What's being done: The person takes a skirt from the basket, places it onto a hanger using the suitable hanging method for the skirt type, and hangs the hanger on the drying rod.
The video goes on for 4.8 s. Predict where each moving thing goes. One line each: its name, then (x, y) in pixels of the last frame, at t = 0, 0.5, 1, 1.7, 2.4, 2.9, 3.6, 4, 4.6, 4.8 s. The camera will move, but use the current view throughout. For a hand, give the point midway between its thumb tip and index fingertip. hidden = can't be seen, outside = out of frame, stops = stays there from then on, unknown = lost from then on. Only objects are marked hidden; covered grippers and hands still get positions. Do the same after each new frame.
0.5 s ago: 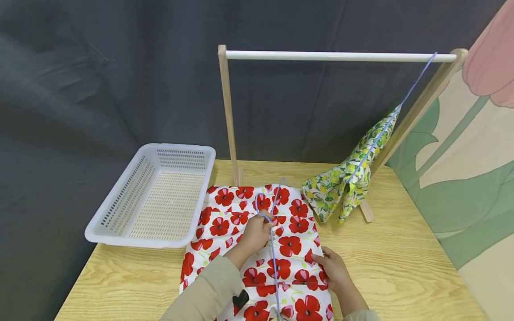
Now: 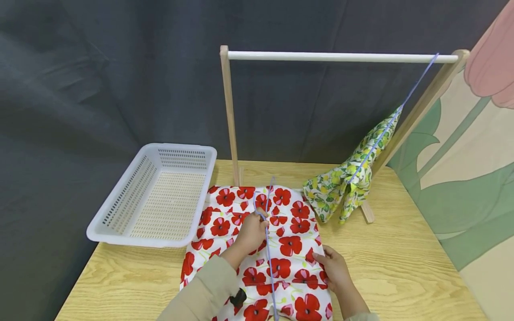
white garment with red flowers: (263, 257) (267, 254) (267, 253) (268, 252) (267, 248) (257, 245) (259, 237) stops
blue wire clip hanger: (267, 235) (261, 233) (256, 231) (260, 226) (260, 216) (264, 211) (268, 207) (268, 203) (274, 193) (278, 185)
left hand: (274, 219) (268, 218) (263, 216) (266, 209) (268, 199) (272, 194) (277, 189) (277, 182) (272, 173) (263, 166)
right hand: (319, 250) (320, 252) (323, 254) (326, 259) (323, 257) (293, 255) (270, 257) (270, 251) (279, 239) (286, 232)

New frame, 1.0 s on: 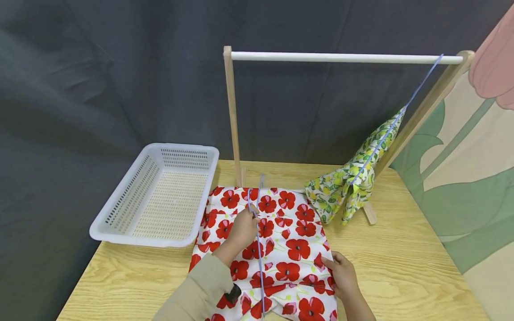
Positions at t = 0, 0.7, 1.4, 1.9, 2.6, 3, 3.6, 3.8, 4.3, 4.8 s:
white garment with red flowers: (268, 253) (269, 253) (269, 249) (259, 245) (260, 237) (260, 237) (260, 240) (262, 237) (270, 229) (280, 221)
blue wire clip hanger: (258, 232) (261, 226) (262, 217) (265, 212) (270, 208) (270, 204) (276, 194) (280, 185) (290, 171) (297, 158)
left hand: (265, 217) (268, 210) (270, 199) (274, 195) (279, 190) (279, 183) (274, 174) (265, 167) (242, 138) (239, 122)
right hand: (325, 256) (328, 261) (325, 259) (295, 256) (272, 258) (272, 252) (280, 240) (288, 233) (302, 219) (309, 208)

